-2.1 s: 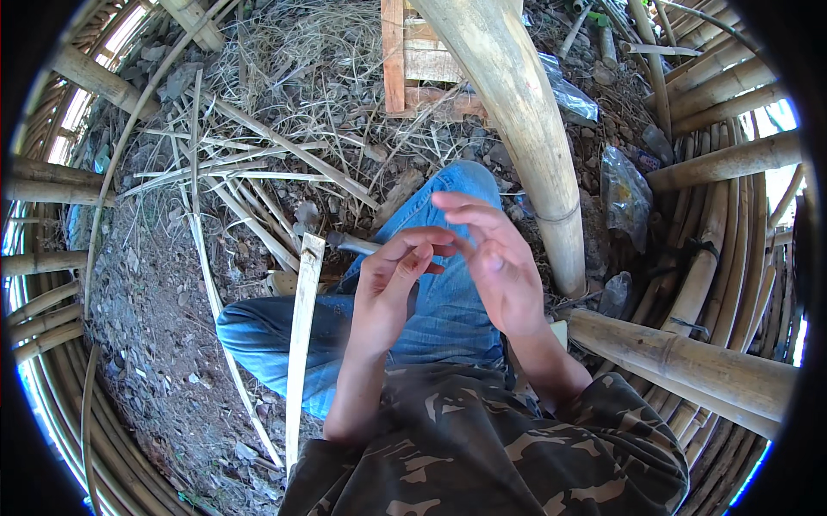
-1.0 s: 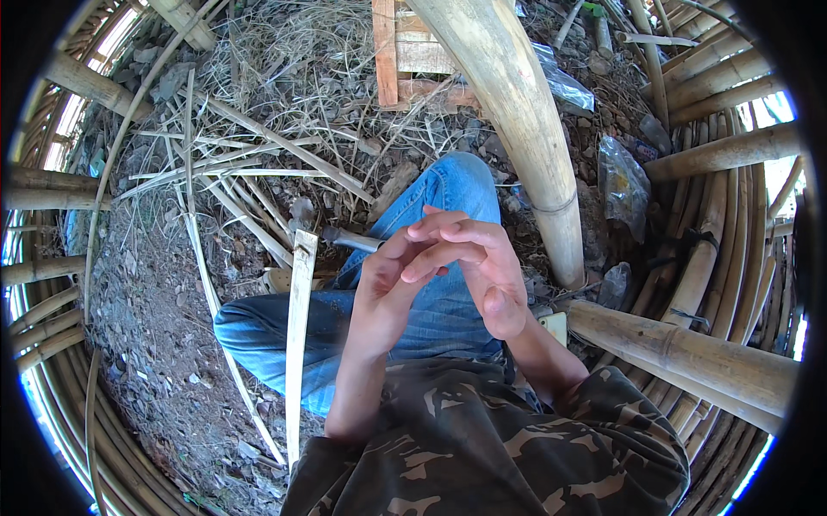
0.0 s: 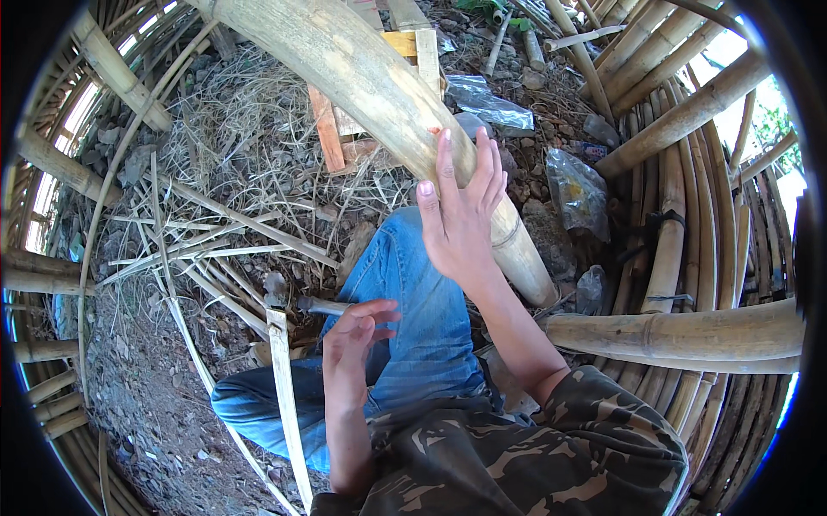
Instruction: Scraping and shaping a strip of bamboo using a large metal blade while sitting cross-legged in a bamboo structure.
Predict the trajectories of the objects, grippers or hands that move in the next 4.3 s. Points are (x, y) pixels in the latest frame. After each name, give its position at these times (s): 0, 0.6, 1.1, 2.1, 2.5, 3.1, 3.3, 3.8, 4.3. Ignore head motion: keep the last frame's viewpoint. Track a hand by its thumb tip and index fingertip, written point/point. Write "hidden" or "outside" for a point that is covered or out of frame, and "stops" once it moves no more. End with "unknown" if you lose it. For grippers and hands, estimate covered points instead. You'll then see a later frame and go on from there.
left hand: (366, 318)/(388, 305) (374, 317)/(394, 303) (377, 319)/(396, 304) (373, 320)/(393, 305) (383, 317)/(404, 305) (372, 317)/(388, 297) (369, 324)/(386, 301) (375, 321)/(381, 296) (358, 322)/(374, 297)
right hand: (422, 184)/(441, 134) (473, 160)/(446, 137) (491, 142)/(458, 133) (462, 153)/(451, 121) (496, 108)/(466, 107) (389, 351)/(399, 270) (379, 364)/(378, 290) (408, 344)/(422, 252) (360, 363)/(369, 293)

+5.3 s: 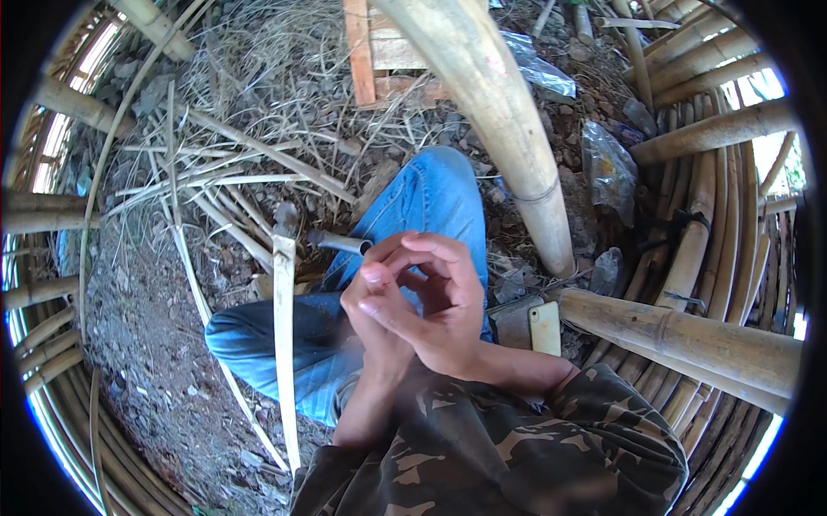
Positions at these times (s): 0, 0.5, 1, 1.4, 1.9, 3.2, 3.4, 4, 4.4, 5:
left hand: (382, 248)/(390, 232) (372, 267)/(402, 252) (406, 269)/(407, 254) (410, 263)/(410, 251) (392, 260)/(409, 244) (378, 283)/(367, 265) (380, 282)/(369, 266) (375, 287)/(366, 272) (368, 290)/(379, 276) (265, 390)/(270, 379)
right hand: (369, 305)/(404, 238) (372, 312)/(406, 241) (377, 304)/(403, 241) (379, 299)/(401, 239) (390, 286)/(399, 234) (543, 129)/(515, 98) (482, 132)/(507, 91) (550, 132)/(534, 107) (589, 139)/(564, 187) (376, 239)/(382, 235)

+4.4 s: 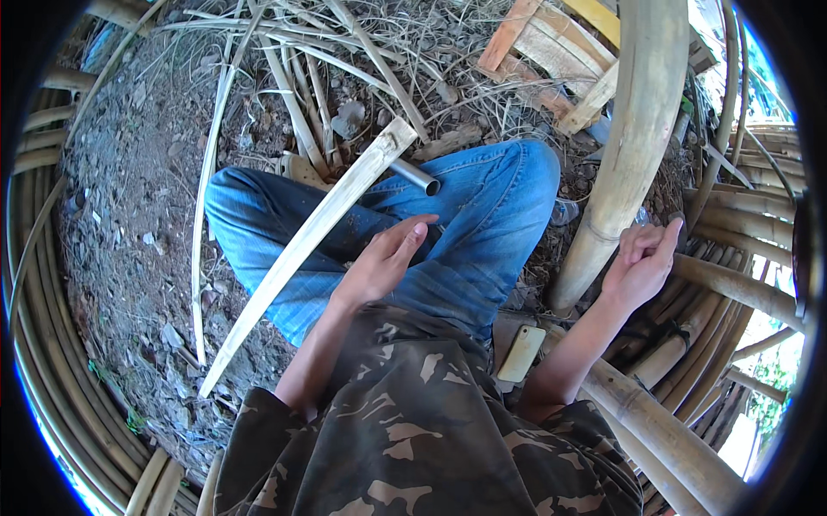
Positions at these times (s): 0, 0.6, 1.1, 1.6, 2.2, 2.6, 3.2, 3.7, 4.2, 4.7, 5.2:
wide flat bamboo strip: (300, 245) (300, 245) (297, 256) (299, 261) (300, 266) stops
large metal blade with tubular handle: (392, 163) (392, 163) (421, 157) (456, 152) (463, 205) stops
left hand: (423, 228)/(431, 221) (253, 275)/(262, 265) (344, 231)/(318, 204) (334, 227)/(326, 214) (336, 243)/(333, 223) (337, 242)/(333, 224) (336, 242)/(333, 221) (326, 251)/(321, 228) (317, 249)/(322, 229) stops
right hand: (678, 226)/(644, 246) (459, 187)/(461, 187) (391, 164)/(392, 152) (457, 191)/(455, 186) (461, 261)/(461, 242) (459, 261)/(461, 239) (451, 264)/(460, 244) (449, 261)/(460, 244) (453, 257)/(461, 237) (454, 257)/(465, 241) (460, 254)/(472, 236)

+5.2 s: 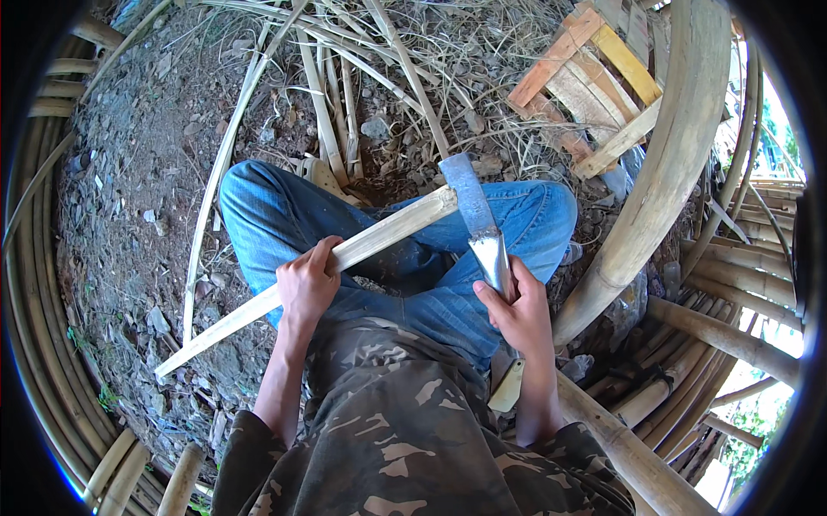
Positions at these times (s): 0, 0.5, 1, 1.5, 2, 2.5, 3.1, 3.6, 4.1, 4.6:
wide flat bamboo strip: (310, 276) (315, 271) (314, 266) (316, 264) (318, 262) (320, 264) (321, 263) (319, 264) (316, 266) (312, 266)
large metal blade with tubular handle: (486, 240) (584, 220) (518, 232) (487, 238) (617, 217) (605, 220) (606, 224) (491, 243) (481, 244) (475, 239)
right hand: (478, 284)/(490, 267) (550, 261)/(561, 244) (488, 274)/(500, 259) (477, 282)/(493, 277) (558, 243)/(572, 234) (551, 254)/(567, 239) (556, 255)/(572, 243) (474, 284)/(490, 276) (470, 297)/(474, 270) (467, 293)/(467, 277)

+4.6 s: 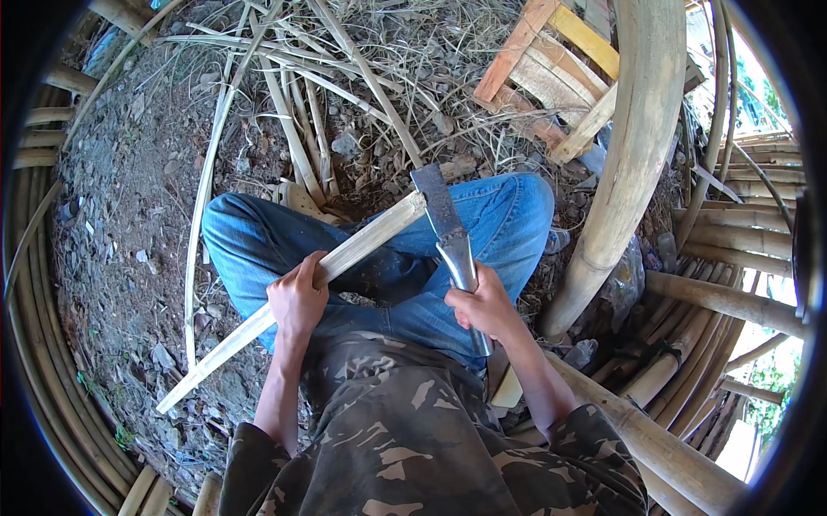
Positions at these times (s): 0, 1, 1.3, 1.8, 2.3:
large metal blade with tubular handle: (452, 241) (447, 241) (446, 241) (527, 228) (540, 223)
right hand: (450, 296)/(450, 280) (443, 283)/(449, 262) (436, 296)/(432, 279) (497, 274)/(504, 270) (499, 271)/(504, 258)

